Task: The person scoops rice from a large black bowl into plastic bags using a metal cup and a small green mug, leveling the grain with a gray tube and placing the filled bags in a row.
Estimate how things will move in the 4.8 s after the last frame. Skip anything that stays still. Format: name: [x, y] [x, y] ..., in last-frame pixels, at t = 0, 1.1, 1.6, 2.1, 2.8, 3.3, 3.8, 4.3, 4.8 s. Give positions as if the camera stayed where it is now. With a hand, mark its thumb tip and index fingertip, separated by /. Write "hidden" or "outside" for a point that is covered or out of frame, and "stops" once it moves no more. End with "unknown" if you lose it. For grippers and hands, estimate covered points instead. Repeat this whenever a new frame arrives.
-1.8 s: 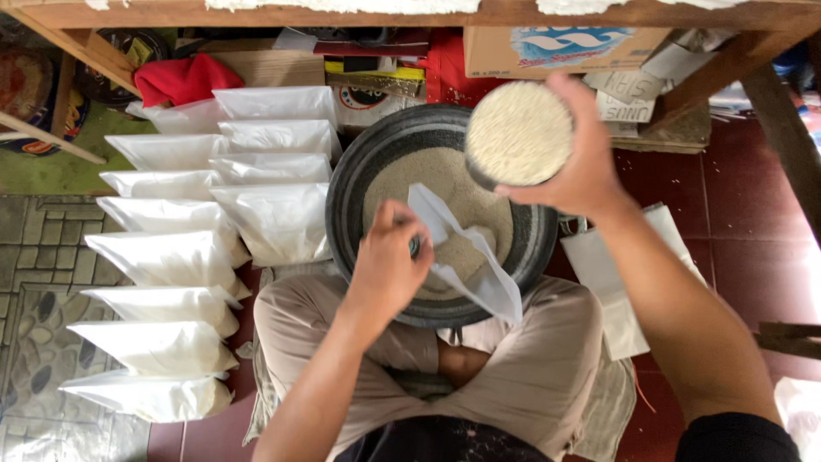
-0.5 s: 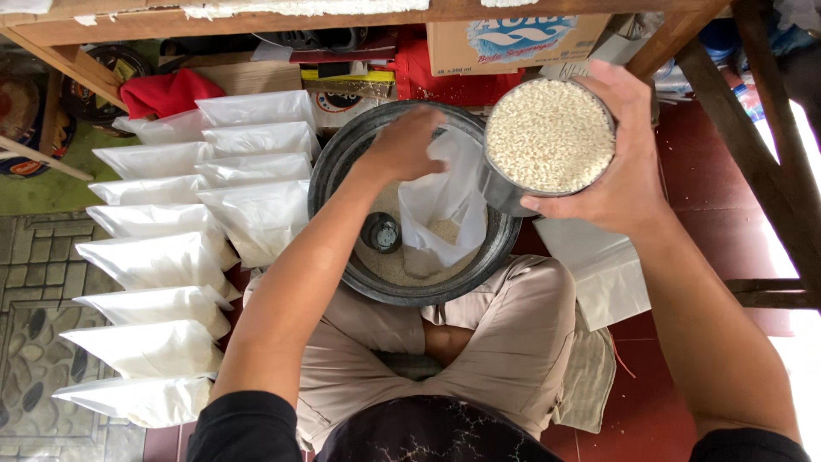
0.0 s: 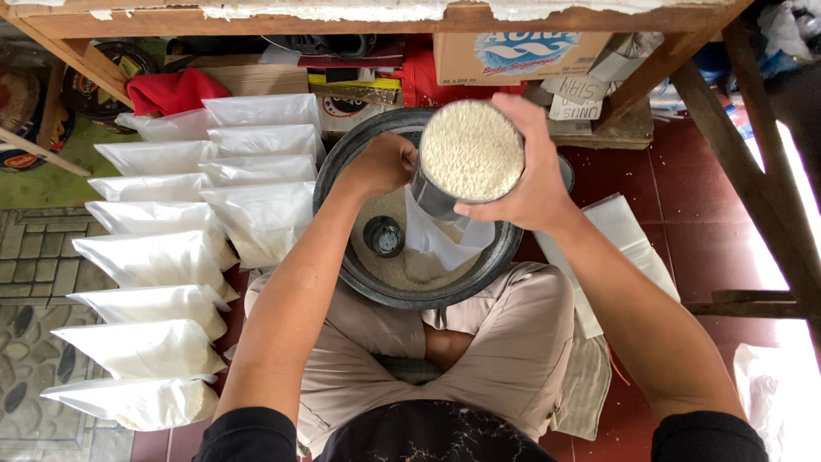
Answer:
large metal measuring cup: [467, 155] [447, 195] [439, 219] [449, 243] [453, 249] [449, 251] [447, 250] [448, 241] [494, 176]
translucent plastic rice bag: [445, 236] [436, 230] [451, 216] [448, 245] [450, 249] [450, 244] [458, 244] [452, 244] [441, 228]
left hand: [416, 173]/[422, 171] [421, 188]/[422, 182] [423, 188]/[427, 186] [437, 214]/[436, 206] [424, 212]/[428, 210] [420, 205]/[418, 207] [429, 202]/[430, 203] [422, 199]/[427, 202] [421, 187]/[418, 187]
right hand: [463, 208]/[511, 98] [460, 235]/[448, 170] [462, 247]/[440, 204] [457, 246]/[451, 237] [449, 251]/[450, 246] [434, 221]/[442, 227] [445, 205]/[460, 202] [446, 186]/[460, 208] [511, 137]/[483, 144]

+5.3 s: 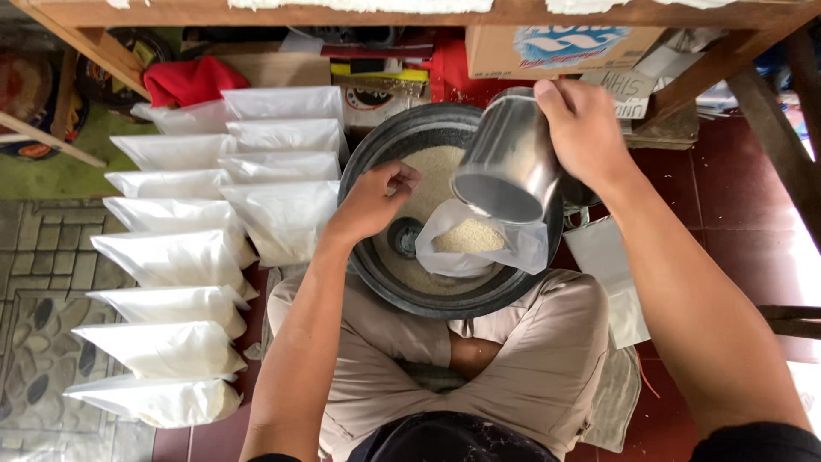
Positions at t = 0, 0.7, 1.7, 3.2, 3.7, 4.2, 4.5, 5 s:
large metal measuring cup: [509, 159] [493, 126] [432, 173] stops
translucent plastic rice bag: [475, 240] [475, 240] [475, 240] [482, 253] [476, 234] [467, 240] [457, 220] [453, 223]
left hand: [406, 185]/[420, 182] [391, 191]/[394, 186] [383, 207]/[389, 202] [420, 273]/[413, 278] [446, 291]/[393, 215] [433, 261]/[430, 251] [405, 253]/[409, 268] [422, 256]/[417, 263]
right hand: [541, 83]/[566, 124] [538, 64]/[534, 97] [511, 151]/[499, 166] [563, 193]/[560, 194] [522, 245]/[510, 191] [500, 219]/[502, 210] [511, 193]/[514, 197] [506, 210]/[505, 215]

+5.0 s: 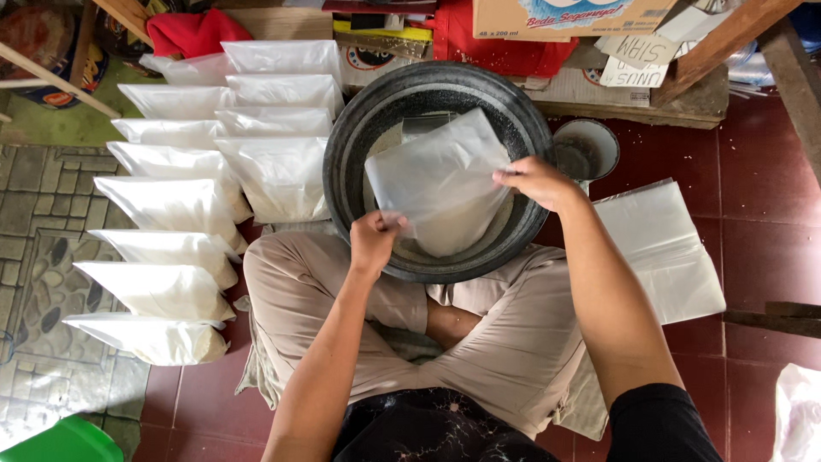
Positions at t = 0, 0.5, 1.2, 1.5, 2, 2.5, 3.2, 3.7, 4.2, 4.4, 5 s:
translucent plastic rice bag: [439, 185] [449, 199] [452, 211] [444, 204] [457, 172] [457, 161] [442, 103] [421, 118] [80, 250] outside [110, 425]
left hand: [404, 216]/[400, 224] [397, 218]/[403, 224] [405, 226]/[401, 227] [377, 227]/[379, 231] [387, 167]/[382, 173] [412, 120]/[407, 129] [347, 96]/[344, 91] [328, 70]/[315, 86] outside outside [55, 431]/[51, 438]
right hand: [496, 175]/[496, 181] [497, 171]/[499, 181] [502, 183]/[502, 187] [488, 167]/[488, 176] [523, 121]/[521, 125] [553, 125]/[552, 135] [490, 8]/[512, 41] [519, 33]/[529, 50] [146, 198]/[191, 186] [57, 325]/[72, 327] [147, 422]/[162, 417]

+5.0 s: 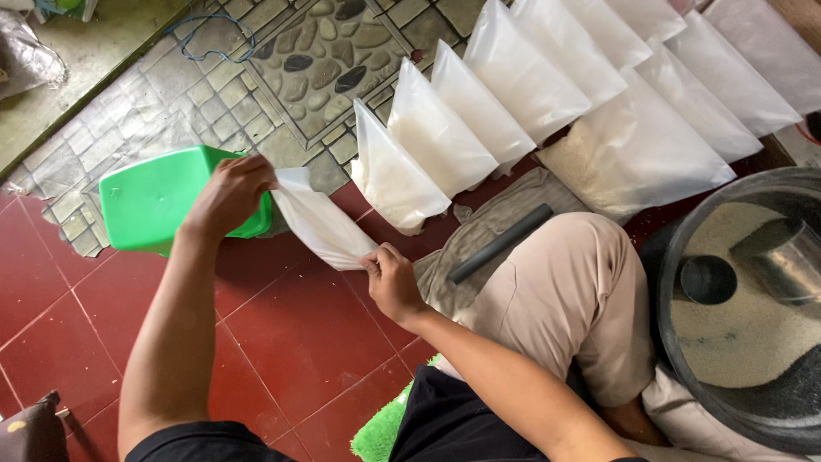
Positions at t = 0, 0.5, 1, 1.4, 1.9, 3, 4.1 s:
translucent plastic rice bag: [323, 225] [361, 200] stops
left hand: [278, 184]/[272, 187] [343, 134]/[337, 136] [334, 134]/[338, 125] [374, 115]/[378, 107] [657, 174]/[668, 163] [722, 328]/[772, 304] [701, 431]/[694, 421]
right hand: [362, 258]/[371, 264] [417, 208]/[424, 218] [414, 214]/[425, 217] [475, 193]/[484, 192] [768, 258]/[774, 265] [735, 353]/[738, 349] [734, 347]/[741, 343]

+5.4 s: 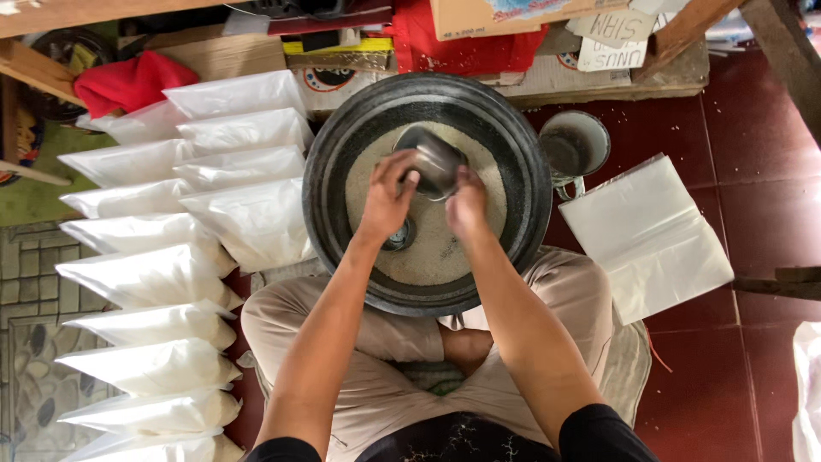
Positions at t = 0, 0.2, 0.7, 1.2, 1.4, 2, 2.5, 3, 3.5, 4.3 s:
large metal measuring cup: [430, 162] [450, 155] [428, 170] [430, 162] [432, 162] [445, 180] [403, 195] [360, 177] stops
left hand: [410, 172]/[414, 155] [396, 180]/[388, 158] [397, 253]/[394, 205] [399, 253]/[397, 204] [398, 249]/[390, 202] [396, 236]/[366, 198] [418, 237]/[361, 163] [386, 219]/[304, 159] stops
right hand: [462, 168]/[456, 162] [482, 169]/[465, 160] [459, 172]/[448, 173] [455, 143]/[456, 145] [464, 148]/[461, 150] [447, 214]/[435, 207] [401, 227]/[402, 221] [445, 140]/[440, 125] [397, 198]/[389, 189] [403, 145]/[399, 131]

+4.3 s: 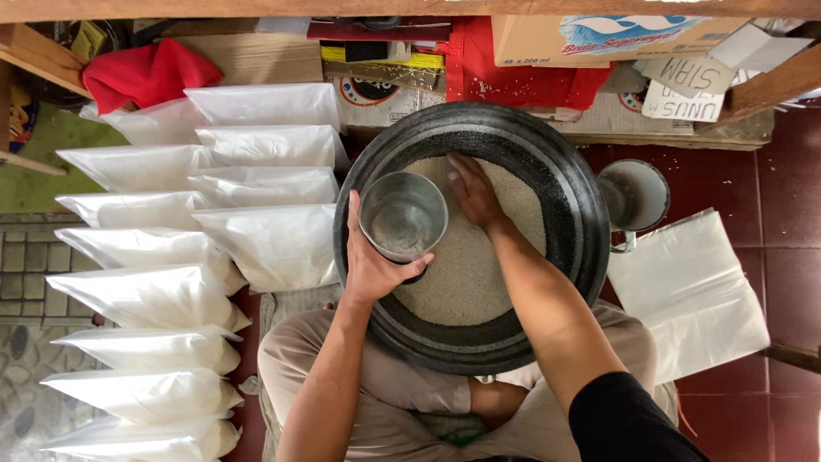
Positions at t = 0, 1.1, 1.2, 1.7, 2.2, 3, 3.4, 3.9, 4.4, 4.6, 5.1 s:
large metal measuring cup: [403, 218] [403, 219] [404, 219] [404, 217] [406, 219] [494, 243] [692, 188] [670, 198] [664, 202] stops
small dark metal cup: [412, 273] [412, 273] [412, 273] [412, 273] [412, 273] [412, 273] [417, 276] [431, 272] [472, 251] [474, 247] [508, 248]
left hand: [428, 262]/[344, 192] [430, 263]/[345, 194] [432, 265]/[345, 196] [433, 263]/[346, 193] [434, 262]/[349, 194] [486, 276]/[476, 193] [418, 296]/[418, 233] [432, 282]/[415, 232] [447, 210]/[448, 214] [437, 213]/[427, 218] [416, 263]/[406, 242]
right hand: [448, 176]/[443, 158] [431, 238]/[425, 232] [427, 237]/[437, 241] [498, 240]/[508, 233] [426, 213]/[420, 201] [487, 290]/[506, 202] [646, 222]/[756, 172] [634, 222]/[741, 189] [462, 267]/[496, 204] [467, 256]/[495, 201] [482, 248]/[519, 199]

